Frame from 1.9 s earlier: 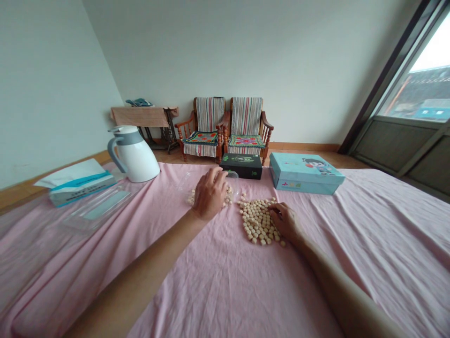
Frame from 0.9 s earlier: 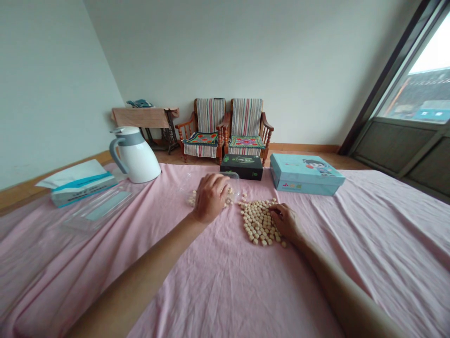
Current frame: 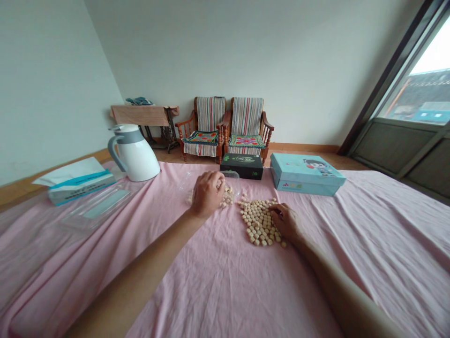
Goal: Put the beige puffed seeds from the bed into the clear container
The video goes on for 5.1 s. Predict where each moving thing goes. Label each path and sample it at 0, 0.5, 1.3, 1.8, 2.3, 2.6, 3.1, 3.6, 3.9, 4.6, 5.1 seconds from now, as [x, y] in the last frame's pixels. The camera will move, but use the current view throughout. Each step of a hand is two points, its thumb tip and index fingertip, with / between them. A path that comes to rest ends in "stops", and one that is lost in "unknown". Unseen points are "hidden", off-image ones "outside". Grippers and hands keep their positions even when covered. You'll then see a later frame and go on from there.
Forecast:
left hand: [225, 186]/[227, 184] [242, 214]/[246, 217] [249, 209]/[253, 213] [245, 205]/[250, 204] [245, 211]/[250, 213] [242, 210]/[245, 214] [238, 195]/[241, 192] [245, 224]/[250, 225] [242, 217]/[244, 218] [248, 236]/[253, 235] [229, 187]/[232, 183]

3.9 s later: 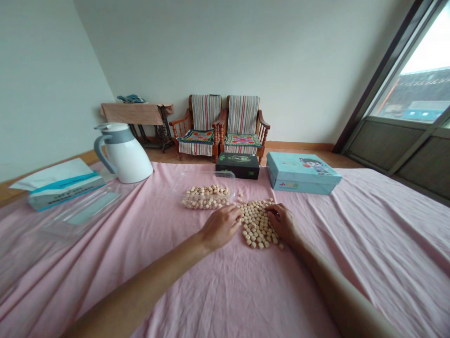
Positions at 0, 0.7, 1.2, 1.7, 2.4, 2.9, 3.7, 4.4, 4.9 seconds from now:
left hand: [238, 219]/[241, 220] [245, 239]/[249, 238] [224, 188]/[227, 184] [264, 204]/[254, 197] [237, 223]/[247, 222] [226, 236]/[232, 236] [225, 235]/[229, 232] [218, 193]/[222, 188] [233, 238]/[235, 239]

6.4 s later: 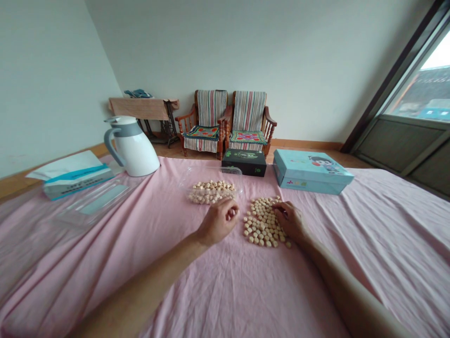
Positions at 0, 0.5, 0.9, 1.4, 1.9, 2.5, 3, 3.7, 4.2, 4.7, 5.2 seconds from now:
left hand: [234, 212]/[237, 211] [233, 216]/[238, 214] [231, 224]/[237, 225] [242, 226]/[247, 227] [222, 193]/[222, 186] [246, 222]/[251, 221] [238, 213]/[247, 209] [226, 195]/[233, 187] [246, 235]/[249, 238] [233, 197]/[239, 195] [248, 228]/[256, 229]

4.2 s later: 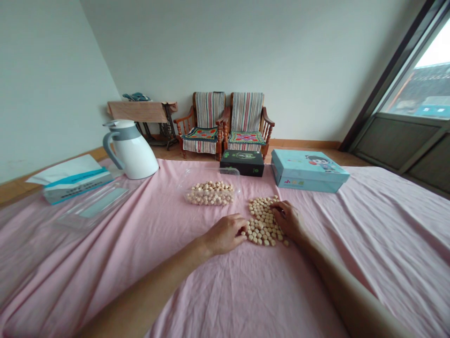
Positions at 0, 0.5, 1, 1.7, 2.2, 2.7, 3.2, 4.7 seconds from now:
left hand: [244, 234]/[247, 237] [230, 198]/[236, 195] [246, 227]/[253, 228] [248, 223]/[259, 221] [232, 199]/[237, 194] [252, 241]/[254, 239] [237, 215]/[243, 218] [263, 230]/[269, 229]

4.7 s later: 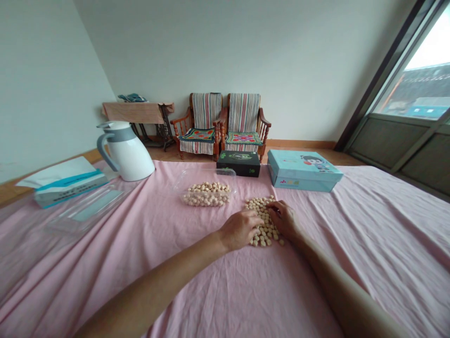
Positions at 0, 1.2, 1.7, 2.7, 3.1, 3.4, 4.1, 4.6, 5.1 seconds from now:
left hand: [260, 230]/[265, 229] [244, 232]/[247, 234] [237, 205]/[242, 206] [244, 216]/[251, 217] [247, 219]/[250, 221] [224, 190]/[227, 187] [243, 214]/[248, 218] [250, 220]/[253, 217] [253, 236]/[257, 228]
right hand: [271, 211]/[267, 207] [271, 210]/[267, 207] [271, 210]/[266, 207] [271, 210]/[267, 208] [271, 210]/[267, 208] [271, 210]/[267, 208] [271, 210]/[267, 208] [271, 209]/[266, 207] [279, 196]/[270, 196]

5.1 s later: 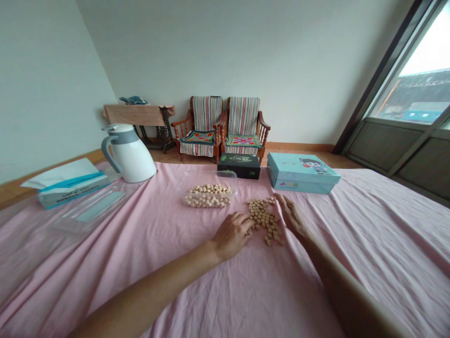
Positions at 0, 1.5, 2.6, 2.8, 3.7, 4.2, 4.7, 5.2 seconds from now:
pile of beige puffed seeds: [264, 220] [251, 224] stops
left hand: [253, 237]/[257, 228] [235, 240]/[233, 217] [236, 237]/[235, 214] [237, 238]/[240, 217] [229, 235]/[231, 235] [223, 199]/[227, 198] [230, 219]/[234, 222] [231, 212]/[235, 215]
right hand: [278, 197]/[270, 197] [283, 233]/[279, 232] [272, 219]/[265, 215] [260, 214]/[253, 213] [277, 202]/[273, 198] [275, 206]/[272, 202] stops

